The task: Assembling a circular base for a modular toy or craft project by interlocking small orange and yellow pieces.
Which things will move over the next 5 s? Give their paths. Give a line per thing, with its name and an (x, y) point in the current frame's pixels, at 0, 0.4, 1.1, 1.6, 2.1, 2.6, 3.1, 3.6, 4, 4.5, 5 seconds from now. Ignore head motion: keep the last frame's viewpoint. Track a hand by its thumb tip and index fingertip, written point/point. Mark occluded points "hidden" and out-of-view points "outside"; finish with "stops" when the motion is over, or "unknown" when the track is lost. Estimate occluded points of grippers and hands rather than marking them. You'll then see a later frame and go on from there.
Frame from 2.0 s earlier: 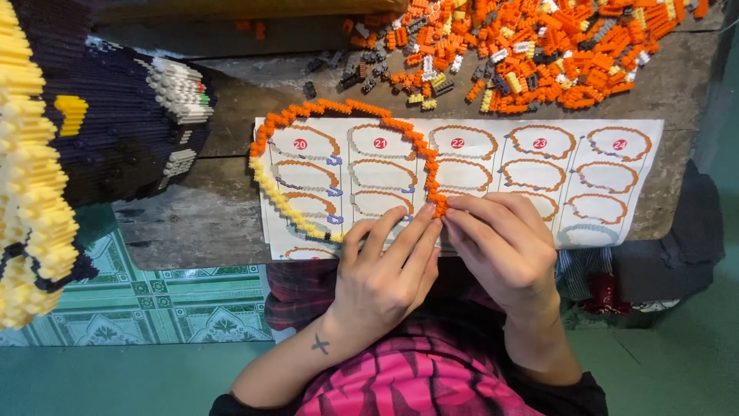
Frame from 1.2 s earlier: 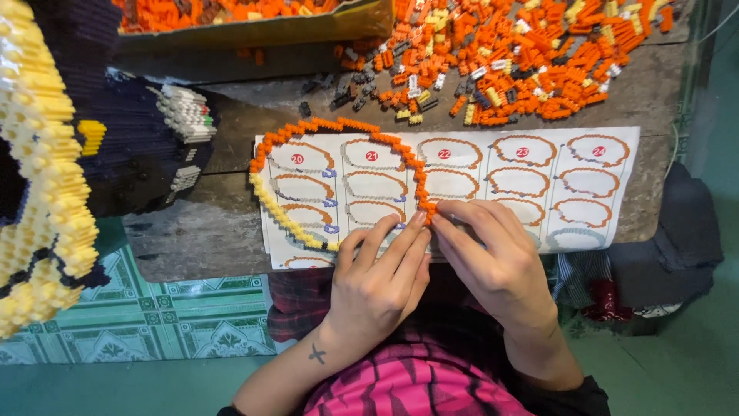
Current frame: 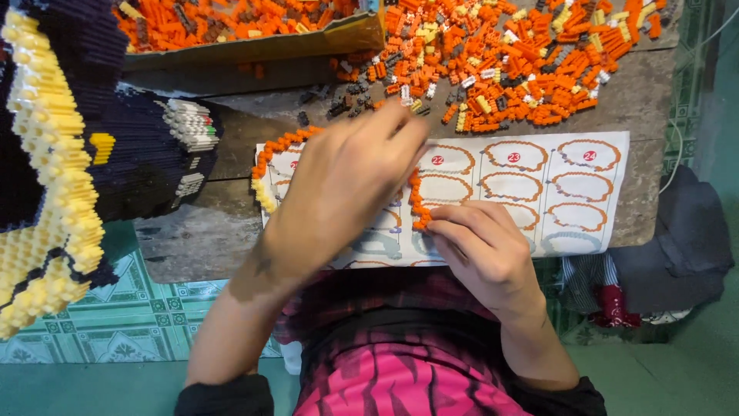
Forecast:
orange and yellow open ring of interlocked bricks: (318, 133) (309, 129) (297, 130) (295, 131) (296, 131) (293, 134) (303, 131) (321, 132) (312, 129) (311, 129) (347, 146)
small dark navy brick: hidden (400, 218) (406, 220) (405, 220) (407, 219) (406, 220) (405, 220) (407, 220) (395, 224) (394, 228) (416, 235)
left hand: (430, 140)/(420, 125) (391, 219)/(387, 215) (397, 220)/(392, 218) (397, 220)/(393, 219) (396, 218)/(394, 217) (396, 216)/(395, 216) (395, 219)/(394, 217) (276, 210)/(273, 195) (268, 201)/(259, 180) (248, 202)/(255, 187) (283, 214)/(277, 189)
right hand: (432, 229)/(431, 225) (427, 226)/(429, 224) (425, 225)/(423, 224) (423, 227)/(418, 223) (418, 231)/(416, 225) (418, 239)/(409, 229) (421, 239)/(411, 226) (425, 233)/(420, 225) (423, 229)/(424, 224) (417, 234)/(414, 231) (438, 240)/(427, 228)

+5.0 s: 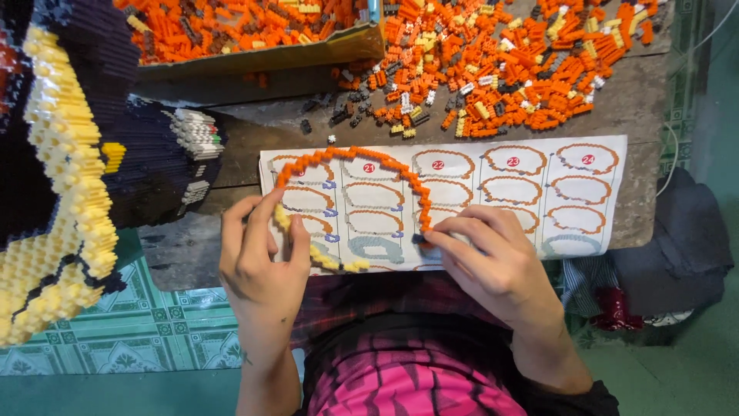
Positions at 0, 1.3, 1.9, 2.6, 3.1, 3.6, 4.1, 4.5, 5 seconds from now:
orange and yellow open ring of interlocked bricks: (352, 153) (364, 150) (370, 149) (403, 158) (392, 155) (349, 152) (339, 154) (425, 174) (362, 149)
small dark navy brick: (419, 239) (436, 223) (436, 221) (438, 222) (439, 221) (437, 220) stops
left hand: (288, 220)/(281, 196) (317, 161)/(309, 156) (349, 136)/(340, 118) (405, 63)/(418, 61) (406, 78)/(420, 68) (458, 113)/(471, 109) (446, 106)/(451, 113) (433, 130)/(430, 123) (390, 246)/(396, 242)
right hand: (440, 244)/(430, 232) (444, 224)/(446, 218) (444, 225)/(449, 217) (452, 223)/(449, 217) (452, 223)/(449, 217) (451, 223)/(450, 218) (450, 222)/(449, 216) (449, 221)/(446, 216) (443, 220)/(444, 217)

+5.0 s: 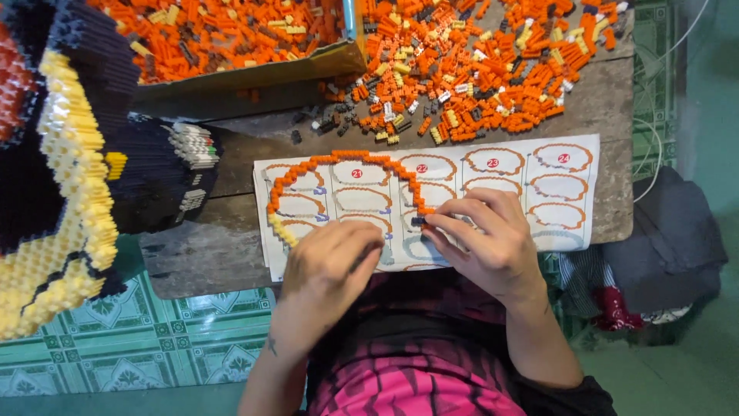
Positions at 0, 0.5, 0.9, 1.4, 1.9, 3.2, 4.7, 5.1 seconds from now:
orange and yellow open ring of interlocked bricks: (349, 155) (345, 154) (345, 152) (345, 154) (343, 154) (342, 154) (390, 174) (389, 176)
small dark navy brick: (418, 221) (414, 223) (412, 222) (409, 225) (405, 229) hidden (408, 226) (404, 228)
left hand: (379, 247)/(383, 242) (395, 248)/(402, 240) (396, 239)/(400, 235) (396, 233)/(396, 231) (396, 233)/(394, 230) (399, 233)/(401, 230) (393, 135)/(382, 137) (363, 140)/(372, 148)
right hand: (429, 221)/(429, 217) (431, 219)/(424, 209) (430, 216)/(423, 222) (428, 221)/(417, 223) (422, 226)/(410, 229) (424, 230)/(411, 230) (416, 234)/(413, 223) (428, 176)/(442, 174)

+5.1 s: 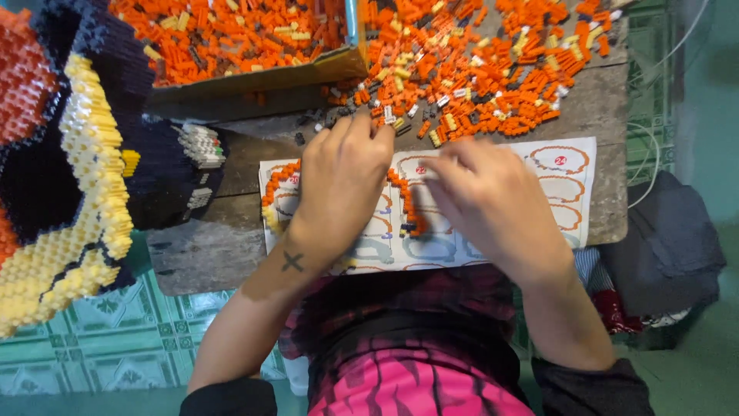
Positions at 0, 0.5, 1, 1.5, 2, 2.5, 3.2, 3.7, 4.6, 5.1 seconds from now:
orange and yellow open ring of interlocked bricks: (393, 177) (393, 177) (393, 177) (393, 177) (393, 177) (339, 155) (335, 150) stops
small yellow brick: (389, 143) (382, 145) hidden hidden hidden (323, 205) stops
left hand: (365, 143)/(373, 151) (374, 148)/(363, 152) (378, 145)/(367, 159) (353, 165)/(354, 157) (352, 220)/(348, 211) (373, 241)/(374, 235) (380, 228)/(384, 224) (387, 226)/(386, 225) stops
right hand: (427, 177)/(440, 175) (403, 122)/(416, 132) (397, 126)/(409, 124) (406, 151)/(402, 145) (382, 237)/(384, 235) (404, 224)/(403, 224) (411, 218)/(403, 216) stops

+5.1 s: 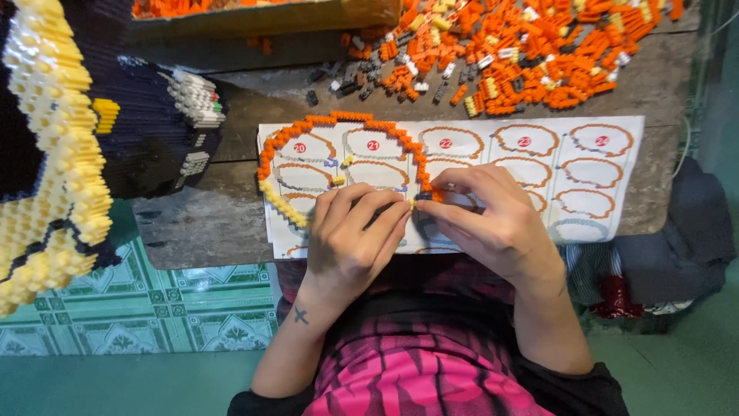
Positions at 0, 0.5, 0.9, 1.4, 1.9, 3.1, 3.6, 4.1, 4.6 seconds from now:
orange and yellow open ring of interlocked bricks: (350, 117) (354, 122) (352, 119) (346, 119) (436, 191) (343, 117) (339, 116) stops
small yellow brick: hidden hidden hidden hidden (498, 90) (396, 203) stops
left hand: (408, 210)/(406, 206) (410, 216)/(410, 209) (519, 116)/(524, 116) (544, 70)/(525, 92) (487, 87)/(467, 92) (385, 204)/(388, 193) stops
right hand: (433, 200)/(423, 203) (432, 208)/(428, 209) (429, 215)/(440, 220) (447, 212)/(441, 217) (435, 212)/(417, 200) (423, 205)/(419, 198) (417, 208)/(405, 202) stops

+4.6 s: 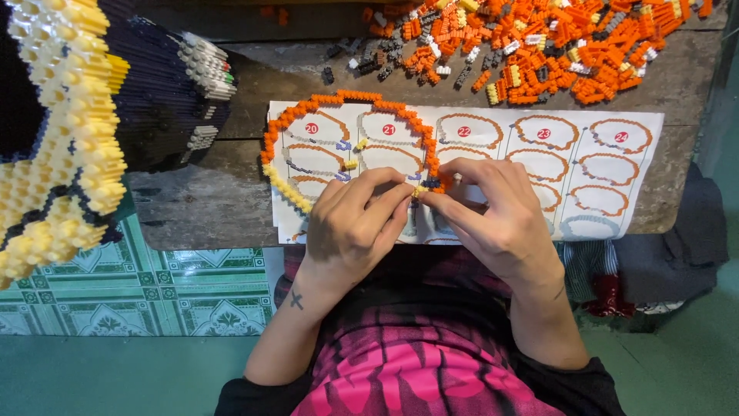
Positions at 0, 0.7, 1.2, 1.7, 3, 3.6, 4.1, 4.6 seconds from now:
small yellow brick: (361, 144) (361, 144) (362, 144) (381, 179) (405, 187) stops
left hand: (403, 194)/(408, 184) (398, 197)/(398, 190) (355, 150)/(359, 142) (378, 179)/(377, 177) (398, 193)/(402, 184) (397, 192)/(403, 185) (397, 192)/(405, 184) (372, 195)/(373, 187)
right hand: (429, 197)/(425, 192) (434, 200)/(422, 189) (432, 191)/(433, 189) (440, 190)/(435, 183) (422, 192)/(419, 180) (423, 194)/(416, 181) (421, 194)/(411, 178) (438, 188)/(426, 173)

